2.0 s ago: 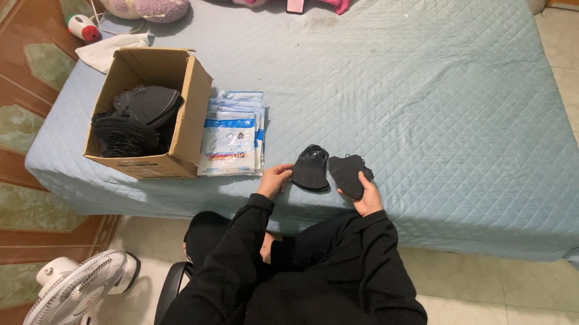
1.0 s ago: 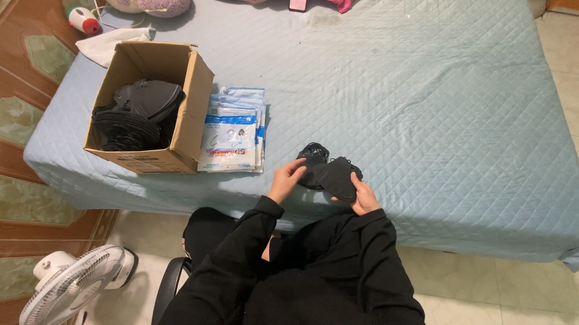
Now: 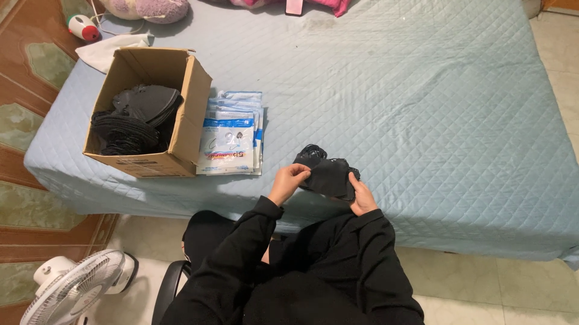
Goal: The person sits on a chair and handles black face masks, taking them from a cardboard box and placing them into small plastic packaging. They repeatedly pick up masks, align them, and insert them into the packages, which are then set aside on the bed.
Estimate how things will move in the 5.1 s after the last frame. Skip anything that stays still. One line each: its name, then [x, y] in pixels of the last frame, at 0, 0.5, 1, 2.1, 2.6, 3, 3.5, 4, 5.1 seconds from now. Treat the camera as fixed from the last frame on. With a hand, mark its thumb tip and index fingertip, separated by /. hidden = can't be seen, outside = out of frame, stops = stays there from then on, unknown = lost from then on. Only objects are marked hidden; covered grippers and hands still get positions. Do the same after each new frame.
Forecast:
bunch of black face masks: [337, 181] [351, 173] [347, 174] [342, 177] [340, 177] [334, 187] [334, 194] [333, 193] [350, 182]
black face mask: [323, 176] [311, 155] [307, 169] [305, 169] [305, 169] [305, 169] [305, 169] [305, 169] hidden
black face mask: hidden hidden hidden hidden hidden hidden hidden [320, 210] [303, 176]
left hand: [310, 174]/[310, 172] [292, 159]/[293, 156] [290, 171]/[291, 165] [300, 188]/[283, 157] [287, 208]/[273, 182] [296, 195]/[291, 178] [310, 195]/[307, 184] [301, 194]/[300, 191] [289, 169]/[290, 164]
right hand: [350, 171]/[337, 174] [365, 168]/[352, 168] [362, 169]/[348, 169] [361, 168]/[343, 168] [359, 171]/[344, 169] [350, 181]/[337, 176] [346, 188]/[337, 184] [341, 191]/[338, 181] [362, 186]/[355, 180]

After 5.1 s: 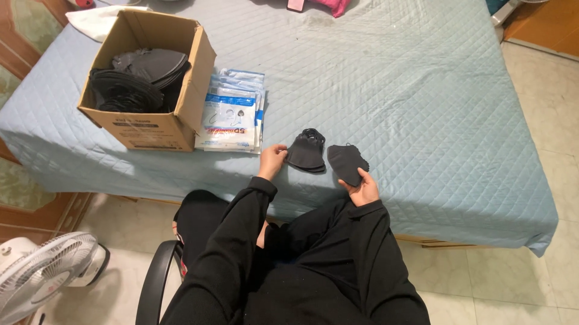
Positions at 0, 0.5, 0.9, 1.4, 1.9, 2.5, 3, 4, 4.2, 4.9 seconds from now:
bunch of black face masks: [347, 163] [338, 162] [334, 165] [334, 166] [335, 167] [350, 161] [342, 151] [339, 145] [328, 149] [335, 151]
black face mask: hidden hidden hidden hidden [328, 164] [308, 150] [306, 151] [308, 150] hidden hidden
left hand: [286, 152]/[287, 147] [285, 151]/[284, 145] [317, 166]/[314, 150] [316, 169]/[314, 155] [313, 160]/[313, 156] [291, 151]/[290, 143] [293, 154]/[288, 141] [310, 166]/[299, 135] [317, 160]/[307, 131] [301, 147]/[302, 143]
right hand: [359, 167]/[352, 162] [349, 164]/[342, 161] [342, 169]/[337, 164] [340, 169]/[336, 164] [342, 169]/[337, 165] [359, 164]/[355, 160] [352, 153]/[348, 149] [350, 148]/[340, 144] [343, 150]/[333, 147] [345, 153]/[338, 149]

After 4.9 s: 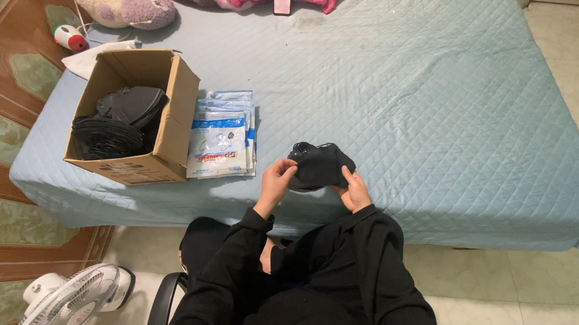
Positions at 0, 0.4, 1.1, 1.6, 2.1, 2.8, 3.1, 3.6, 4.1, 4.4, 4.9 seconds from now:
bunch of black face masks: [336, 165] [346, 159] [342, 161] [341, 162] [333, 167] [319, 178] [319, 178] [336, 169] [345, 162] [342, 163] [340, 165]
black face mask: [316, 167] [303, 169] [305, 169] [305, 169] [305, 169] hidden hidden hidden hidden hidden hidden
black face mask: hidden hidden hidden hidden hidden hidden hidden [314, 171] [302, 170] stops
left hand: [296, 168]/[296, 164] [283, 170]/[283, 166] [280, 171]/[277, 166] [312, 180]/[306, 161] [300, 176]/[295, 158] [304, 187]/[298, 170] [301, 187]/[298, 181] [295, 178]/[294, 175] [281, 174]/[282, 166] stops
right hand: [346, 166]/[339, 163] [357, 162]/[351, 158] [353, 161]/[346, 158] [352, 162]/[345, 158] [349, 163]/[334, 162] [333, 170]/[323, 175] [332, 171]/[323, 177] [345, 164]/[336, 167] [358, 161]/[350, 160] stops

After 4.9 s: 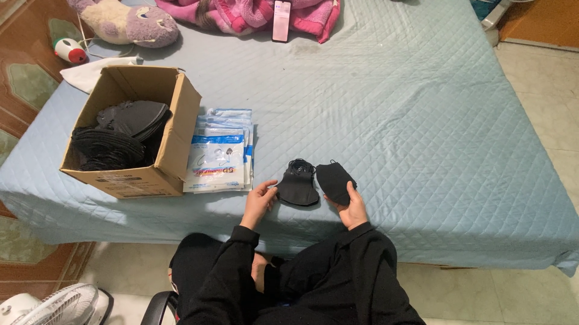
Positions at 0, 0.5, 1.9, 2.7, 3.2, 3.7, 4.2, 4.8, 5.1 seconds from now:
bunch of black face masks: [335, 182] [323, 190] [334, 185] [334, 179] [334, 180] [339, 177] [320, 184] [322, 191] [337, 181]
black face mask: hidden hidden hidden hidden hidden hidden hidden [309, 190] [303, 177]
left hand: [275, 188]/[276, 181] [272, 189]/[274, 181] [280, 182]/[279, 180] [277, 191]/[278, 183] [281, 193]/[278, 181] [296, 203]/[301, 187] [291, 193]/[293, 180] [294, 194]/[295, 191] [284, 179]/[283, 168]
right hand: [350, 180]/[340, 177] [339, 183]/[326, 182] [341, 183]/[334, 180] [345, 183]/[345, 178] [336, 188]/[343, 182] [344, 183]/[349, 181] [335, 188]/[333, 182] [334, 184]/[326, 183] [347, 181]/[339, 180]

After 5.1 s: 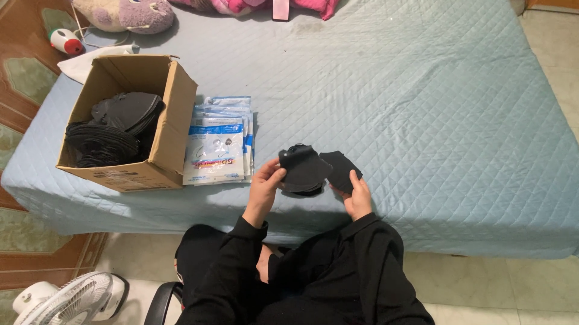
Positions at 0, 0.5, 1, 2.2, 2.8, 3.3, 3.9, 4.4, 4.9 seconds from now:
bunch of black face masks: [341, 171] [346, 170] [332, 176] [326, 178] [316, 184] [317, 186] [341, 172] [342, 172] [336, 172]
black face mask: hidden hidden hidden hidden hidden [314, 187] [299, 166] [299, 179] [305, 179]
left hand: [285, 170]/[284, 159] [283, 180]/[279, 165] [290, 187]/[277, 165] [291, 193]/[274, 167] [301, 193]/[294, 173] [299, 192]/[296, 181] [279, 172]/[279, 161] [278, 185]/[277, 172] [306, 199]/[310, 175]
right hand: [352, 170]/[344, 169] [356, 171]/[352, 169] [347, 172]/[339, 169] [342, 175]/[328, 172] [334, 179]/[323, 183] [331, 180]/[323, 182] [357, 170]/[348, 168] [360, 169]/[351, 166] [356, 168]/[342, 165]

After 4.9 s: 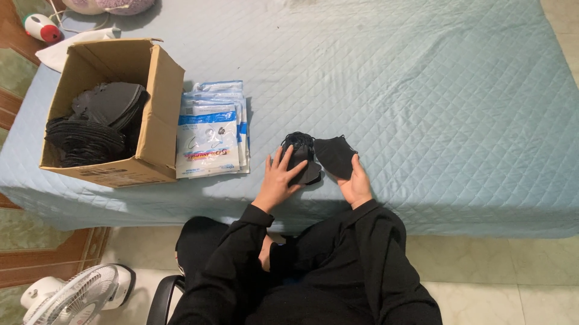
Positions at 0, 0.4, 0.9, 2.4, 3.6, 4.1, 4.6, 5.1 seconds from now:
bunch of black face masks: [335, 156] [333, 157] [326, 160] [332, 159] [331, 154] [318, 166] [340, 154] [300, 167]
black face mask: hidden hidden hidden [312, 156] [294, 160] [294, 160] hidden hidden
black face mask: hidden hidden hidden hidden hidden [313, 166] [293, 142] [296, 167]
left hand: [304, 186]/[308, 161] [311, 190]/[308, 159] [311, 173]/[302, 145] [287, 156]/[285, 154] [294, 178]/[280, 153] [297, 173]/[295, 170] [276, 158]/[275, 156] [272, 167]/[275, 159]
right hand: [356, 152]/[341, 148] [356, 154]/[341, 149] [350, 154]/[334, 149] [338, 161]/[337, 157] [352, 154]/[343, 153] [336, 161]/[329, 162] [356, 156]/[352, 156] [313, 164]/[318, 155]

